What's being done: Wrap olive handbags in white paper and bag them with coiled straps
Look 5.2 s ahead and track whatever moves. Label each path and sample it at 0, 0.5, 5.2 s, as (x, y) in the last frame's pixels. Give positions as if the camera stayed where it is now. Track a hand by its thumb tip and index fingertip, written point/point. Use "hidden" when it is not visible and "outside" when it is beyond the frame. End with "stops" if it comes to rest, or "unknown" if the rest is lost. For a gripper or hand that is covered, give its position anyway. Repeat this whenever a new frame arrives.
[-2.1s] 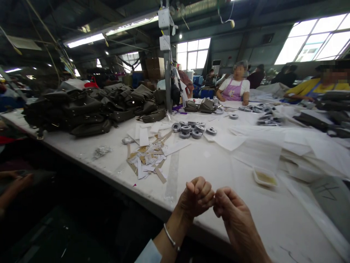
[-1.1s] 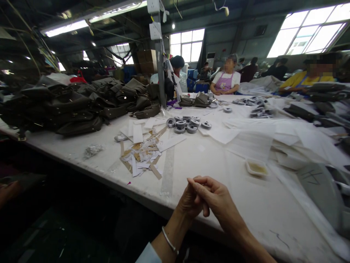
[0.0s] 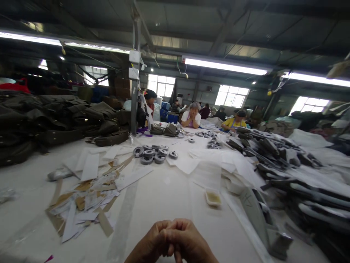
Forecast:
coiled gray strap: (173, 155) (173, 155) (176, 147)
left hand: (171, 230)/(174, 245) (184, 236)/(174, 235) (178, 161)/(180, 155)
right hand: (166, 232)/(168, 240) (176, 224)/(178, 236) unknown

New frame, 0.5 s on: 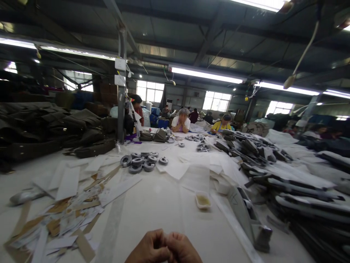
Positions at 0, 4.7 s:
coiled gray strap: (164, 161) (165, 154)
left hand: (173, 247)/(163, 248) (168, 167)/(169, 161)

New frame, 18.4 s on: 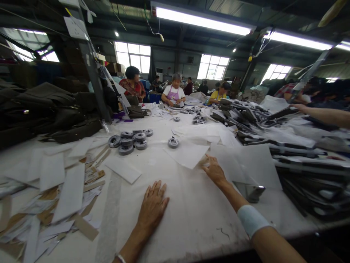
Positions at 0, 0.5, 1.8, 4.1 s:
coiled gray strap: (173, 142) (173, 142) (173, 142) (165, 141)
white wrapping paper sheet: (244, 164) (237, 167) stops
small white tray with yellow contents: (207, 164) (203, 171) (202, 170) hidden
right hand: (204, 167)/(204, 156) (205, 177)/(204, 174) (186, 167)/(183, 170) (166, 148)/(166, 144)

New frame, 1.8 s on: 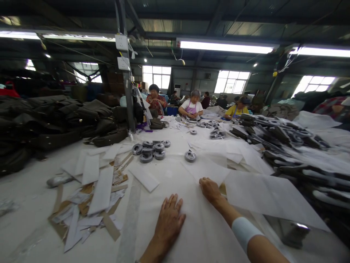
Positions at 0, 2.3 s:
coiled gray strap: (190, 156) (183, 153)
right hand: (205, 184)/(201, 186) (183, 160)/(183, 156)

